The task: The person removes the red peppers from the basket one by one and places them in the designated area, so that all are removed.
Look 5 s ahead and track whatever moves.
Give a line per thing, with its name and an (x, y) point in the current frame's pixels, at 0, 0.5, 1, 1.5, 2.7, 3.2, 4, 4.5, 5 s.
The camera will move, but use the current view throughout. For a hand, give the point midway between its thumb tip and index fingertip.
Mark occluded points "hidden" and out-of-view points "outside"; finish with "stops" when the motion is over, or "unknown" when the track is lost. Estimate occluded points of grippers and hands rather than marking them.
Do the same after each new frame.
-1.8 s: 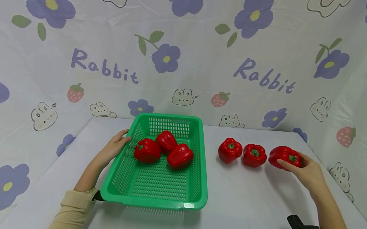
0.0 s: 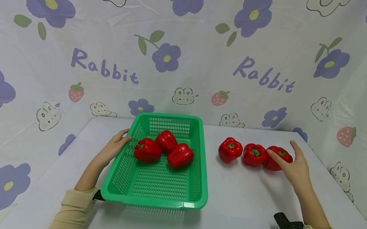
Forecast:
red bell pepper: (181, 156) (181, 156) (181, 156) (181, 156) (181, 156) (181, 156) (178, 155) (174, 162) (171, 161)
right hand: (276, 143) (270, 140) (260, 136) (241, 134) (194, 141) (188, 144) (185, 144) (184, 146) (177, 156)

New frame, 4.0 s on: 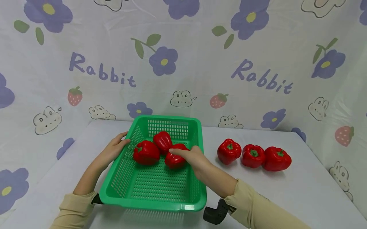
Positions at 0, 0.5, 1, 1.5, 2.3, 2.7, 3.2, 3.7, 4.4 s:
red bell pepper: (177, 157) (173, 165) (170, 163) (169, 162) (169, 162) (168, 162) (170, 155) (178, 150) (213, 152)
right hand: (183, 146) (182, 148) (176, 158) (173, 158) (170, 159) (171, 158) (175, 150) (185, 146) (216, 149)

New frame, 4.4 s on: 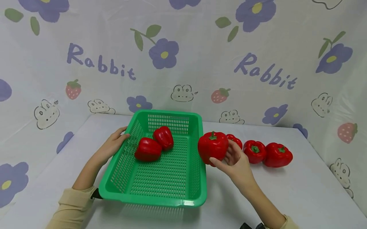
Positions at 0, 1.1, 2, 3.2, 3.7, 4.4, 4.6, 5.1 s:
red bell pepper: (213, 148) (224, 168) (224, 168) (229, 168) (226, 170) stops
right hand: (217, 145) (226, 161) (226, 162) (234, 159) (237, 151) (223, 135) (217, 131) (205, 121)

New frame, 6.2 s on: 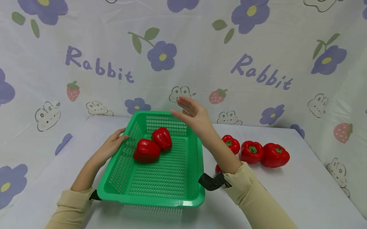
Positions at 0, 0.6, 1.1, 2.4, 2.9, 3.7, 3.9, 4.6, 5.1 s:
right hand: (180, 106) (165, 110) (154, 122) (149, 143) stops

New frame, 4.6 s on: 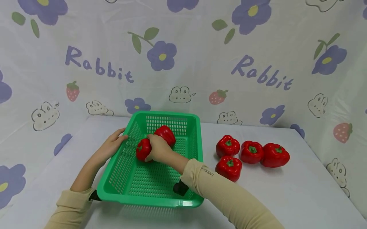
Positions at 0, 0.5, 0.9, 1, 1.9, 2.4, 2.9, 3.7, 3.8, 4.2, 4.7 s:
red bell pepper: (145, 149) (143, 150) (143, 149) (144, 146) (171, 134) (205, 139) (240, 149) (259, 169) (258, 170) (256, 172) (256, 173)
right hand: (152, 146) (150, 146) (150, 143) (151, 141) (179, 132) (208, 138) (241, 144) (259, 161) (258, 163) (256, 164) (255, 166)

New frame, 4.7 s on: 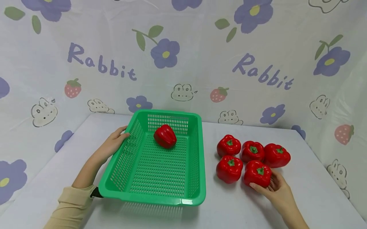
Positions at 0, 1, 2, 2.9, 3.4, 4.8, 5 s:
right hand: (257, 167) (258, 152) (211, 119) (187, 109) (178, 106) (167, 128) (167, 132)

